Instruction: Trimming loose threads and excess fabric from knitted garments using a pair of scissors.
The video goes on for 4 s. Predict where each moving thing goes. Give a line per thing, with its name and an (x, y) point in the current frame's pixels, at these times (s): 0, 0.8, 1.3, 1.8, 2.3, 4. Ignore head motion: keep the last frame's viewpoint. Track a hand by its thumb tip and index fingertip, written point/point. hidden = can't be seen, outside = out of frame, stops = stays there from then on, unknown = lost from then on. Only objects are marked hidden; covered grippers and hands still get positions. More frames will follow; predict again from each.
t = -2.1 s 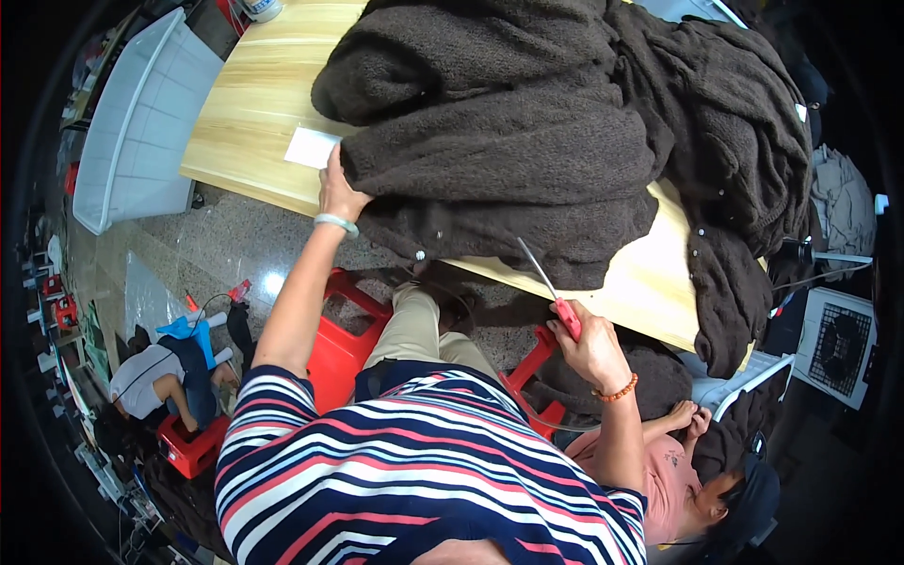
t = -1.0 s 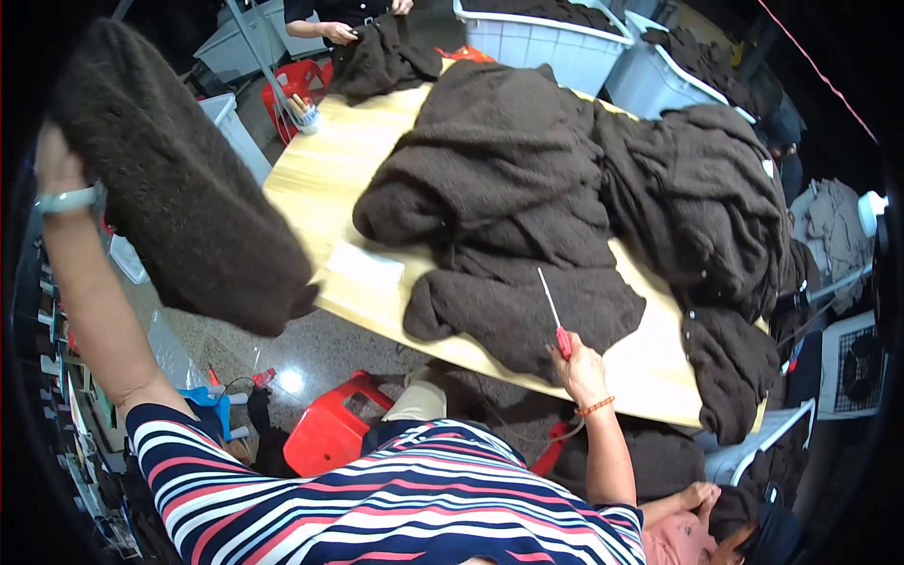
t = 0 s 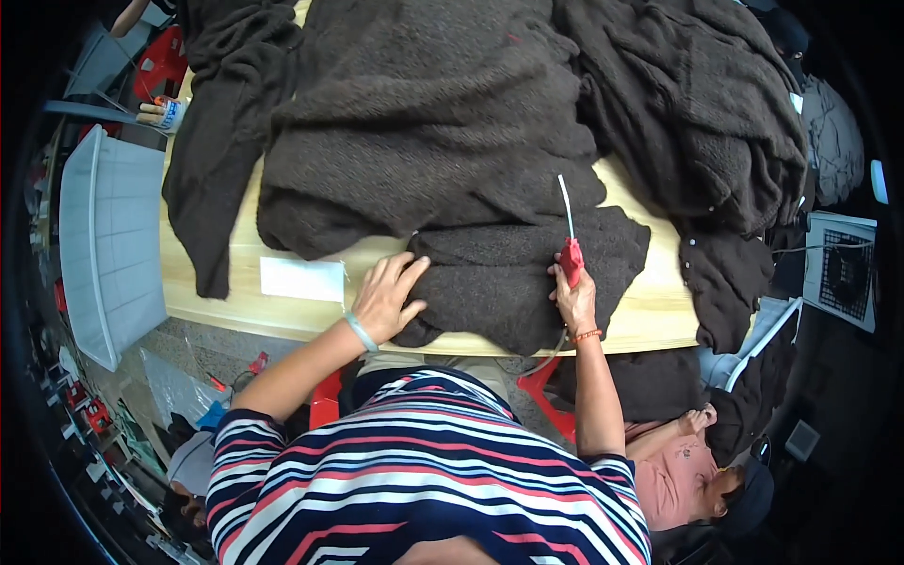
red-handled air blow gun with metal nozzle: (572, 257) (622, 297) (631, 254) (604, 278) (633, 313) (590, 350)
dark brown knitted cardigan: (516, 280) (520, 281) (526, 252) (536, 292) (538, 284) (530, 270)
left hand: (418, 291)/(420, 267) (422, 361)/(417, 334) (450, 277)/(448, 264) (460, 354)/(462, 336) (544, 339)/(550, 313) (533, 332)/(542, 307)
right hand: (557, 267)/(557, 258) (614, 307)/(611, 297) (624, 269)/(625, 252) (608, 291)/(600, 270) (631, 325)/(628, 305) (595, 367)/(601, 359)

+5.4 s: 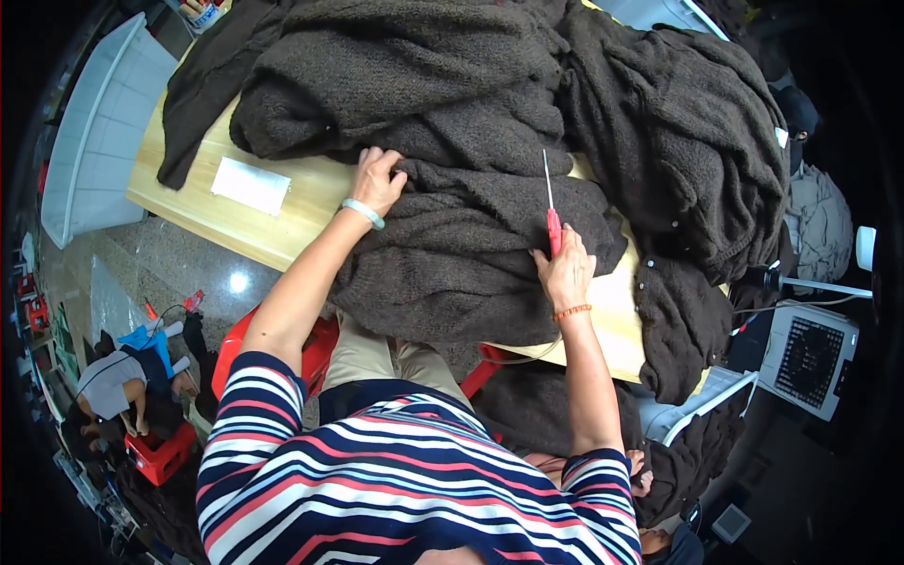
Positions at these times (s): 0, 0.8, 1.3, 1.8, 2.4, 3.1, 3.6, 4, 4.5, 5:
red-handled air blow gun with metal nozzle: (554, 226) (682, 280) (628, 305) (529, 313) (512, 315) (515, 336) (443, 295) (434, 282) (495, 318) (451, 296)
left hand: (400, 173)/(398, 160) (409, 315)/(446, 298) (381, 257)/(388, 216) (346, 204)/(332, 178) (432, 296)/(440, 259) (434, 296)/(439, 261) (380, 237)/(376, 202) (380, 240)/(377, 207) (425, 268)/(428, 234) (395, 238)/(397, 205)
right hand: (540, 249)/(560, 230) (669, 300)/(677, 284) (603, 323)/(621, 317) (530, 331)/(540, 319) (514, 331)/(524, 321) (520, 353)/(527, 339) (444, 310)/(459, 302) (431, 297)/(448, 293) (495, 335)/(505, 326) (467, 316)/(468, 302)

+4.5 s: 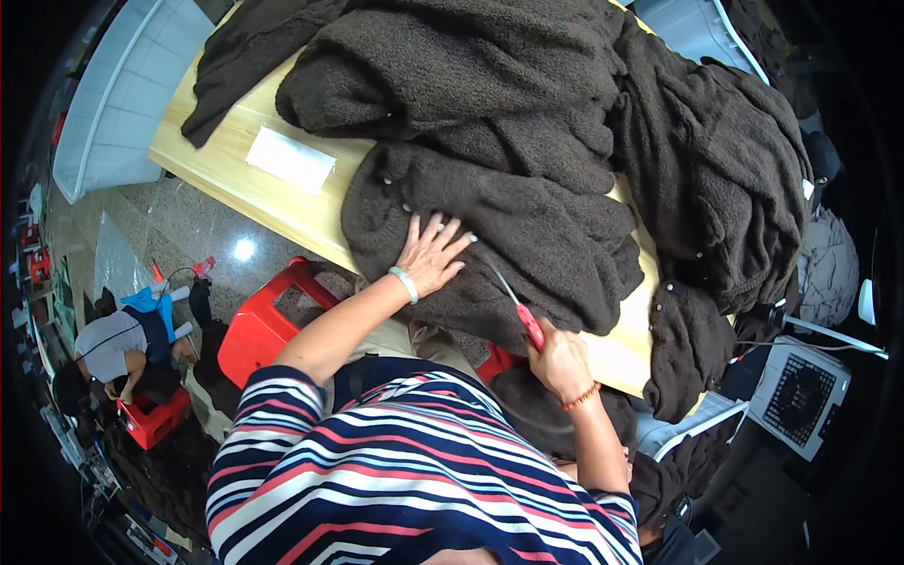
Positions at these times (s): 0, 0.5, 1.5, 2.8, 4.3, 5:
red-handled air blow gun with metal nozzle: (528, 322) (490, 296) (523, 326) hidden (607, 266) (587, 237)
dark brown knitted cardigan: (494, 240) (494, 240) (519, 241) (738, 370) (695, 350) (695, 350)
bunch of dark brown knitted cardigans: (459, 85) (459, 85) (459, 85) (459, 85) (470, 100) (474, 181)
left hand: (462, 264)/(470, 231) (436, 230)/(442, 198) (407, 203)/(417, 183) (742, 361)/(755, 354) (517, 84)/(499, 52) (486, 52)/(473, 24)
right hand: (526, 339)/(537, 331) (502, 317)/(504, 303) (519, 348)/(524, 343) (719, 407)/(730, 405) (592, 276)/(608, 250) (579, 253)/(590, 219)

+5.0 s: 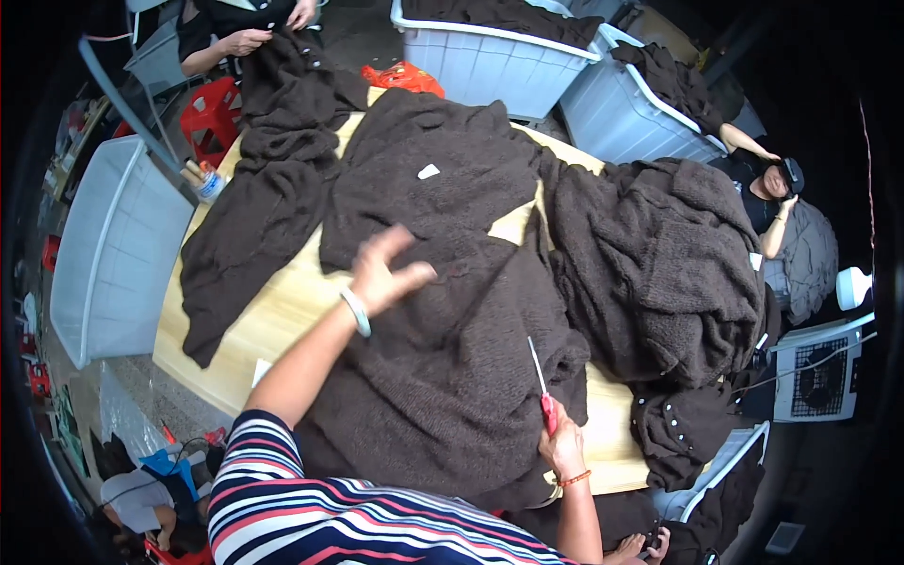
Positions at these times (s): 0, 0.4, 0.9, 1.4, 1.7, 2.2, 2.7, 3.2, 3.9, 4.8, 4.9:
red-handled air blow gun with metal nozzle: (549, 411) (539, 421) (555, 416) (676, 449) (654, 431) (611, 398) (582, 384) (605, 398) (641, 368) (574, 484) (549, 496)
dark brown knitted cardigan: (431, 169) (449, 161) (497, 156) (730, 294) (725, 366) (499, 415) (495, 448) (523, 442) (556, 405) (568, 402) (567, 406)
left hand: (428, 285)/(410, 249) (399, 237)/(373, 195) (462, 126)/(469, 118) unknown
right hand: (545, 425)/(549, 395) (536, 437)/(543, 408) (549, 423)/(560, 401) (661, 449)/(677, 431) (714, 460)/(734, 445) (598, 411)/(611, 390) (575, 404)/(583, 373) (591, 413)/(596, 411) (622, 383)/(634, 371) (560, 505)/(569, 493) (550, 509)/(560, 495)

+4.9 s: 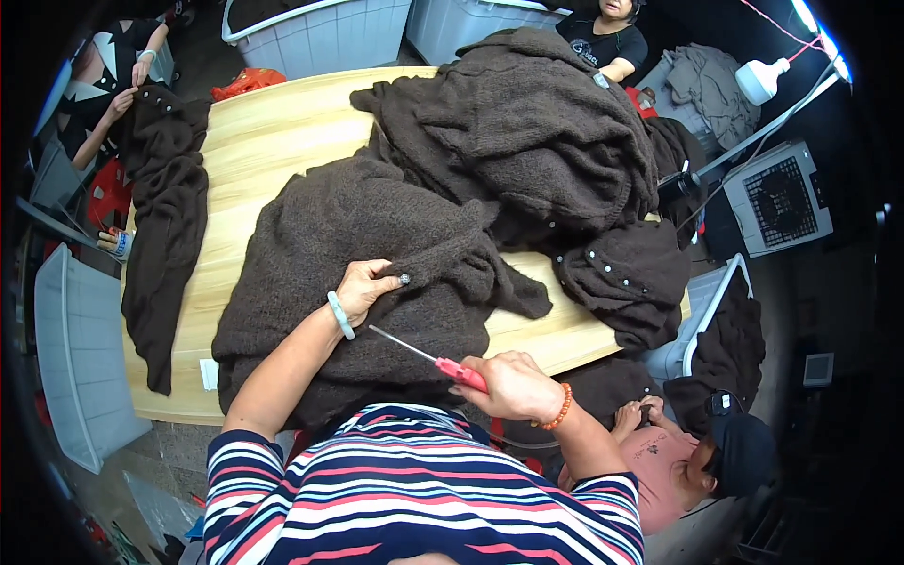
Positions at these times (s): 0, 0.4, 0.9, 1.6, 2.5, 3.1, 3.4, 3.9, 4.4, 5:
red-handled air blow gun with metal nozzle: (458, 371) (490, 362) (397, 392) (405, 390) (451, 336) (419, 283) (448, 238) (449, 199) (498, 256) (459, 332)
dark brown knitted cardigan: (370, 247) (348, 250) (329, 252) (347, 246) (333, 215) (314, 220) (318, 217) (340, 213) (345, 209) (353, 207)
left hand: (403, 281)/(406, 276) (334, 330)/(330, 293) (299, 284)/(305, 277) (316, 306)/(320, 293) (241, 198)/(213, 172) (258, 293)/(272, 276) (224, 263)/(232, 261) (261, 305)/(258, 286) (387, 263)/(379, 260) (380, 261)/(365, 270)
right hand: (462, 384)/(474, 368) (482, 376)/(483, 357) (408, 402)/(415, 382) (412, 399)/(421, 383) (431, 358)/(443, 331) (412, 301)/(413, 275) (438, 256)/(441, 241) (445, 220)/(451, 212) (484, 273)/(492, 263) (454, 354)/(467, 347)

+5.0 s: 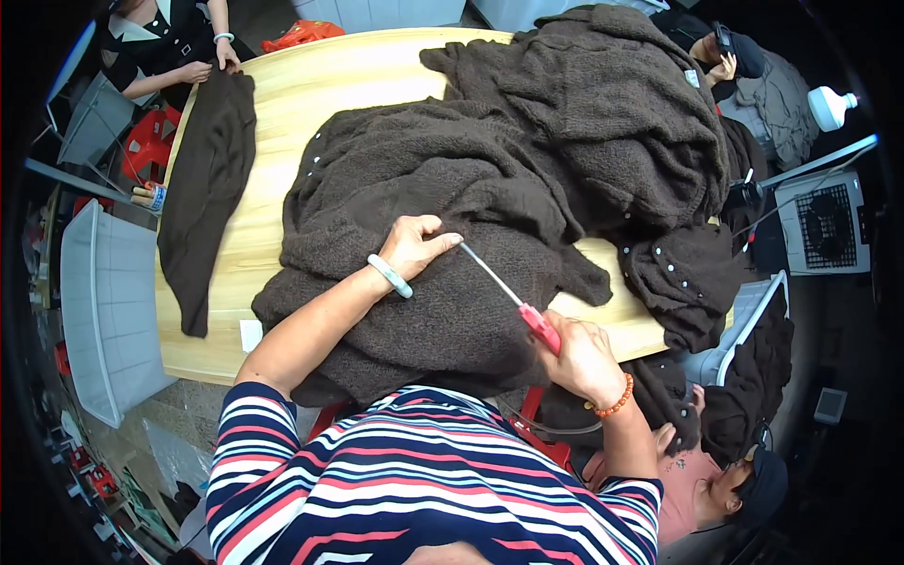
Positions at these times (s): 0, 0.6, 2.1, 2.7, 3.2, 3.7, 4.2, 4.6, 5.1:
red-handled air blow gun with metal nozzle: (537, 325) (496, 345) (479, 334) (468, 348) (422, 366) (429, 362) (588, 249) (665, 185) (714, 140)
dark brown knitted cardigan: (431, 177) (418, 177) (418, 182) (399, 184) (407, 186) (393, 176) (312, 109) (622, 31) (629, 83)
left hand: (456, 238)/(439, 245) (388, 259)/(389, 260) (397, 230)/(403, 237) (348, 271)/(347, 272) (338, 260)/(345, 261) (309, 236)/(320, 233) unknown
right hand: (529, 347)/(542, 340) (501, 363)/(510, 351) (489, 350)/(498, 340) (474, 360)/(480, 347) (440, 375)/(444, 357) (442, 374)/(443, 355) (455, 154)/(457, 126) (710, 35)/(707, 40) (705, 148)/(708, 146)

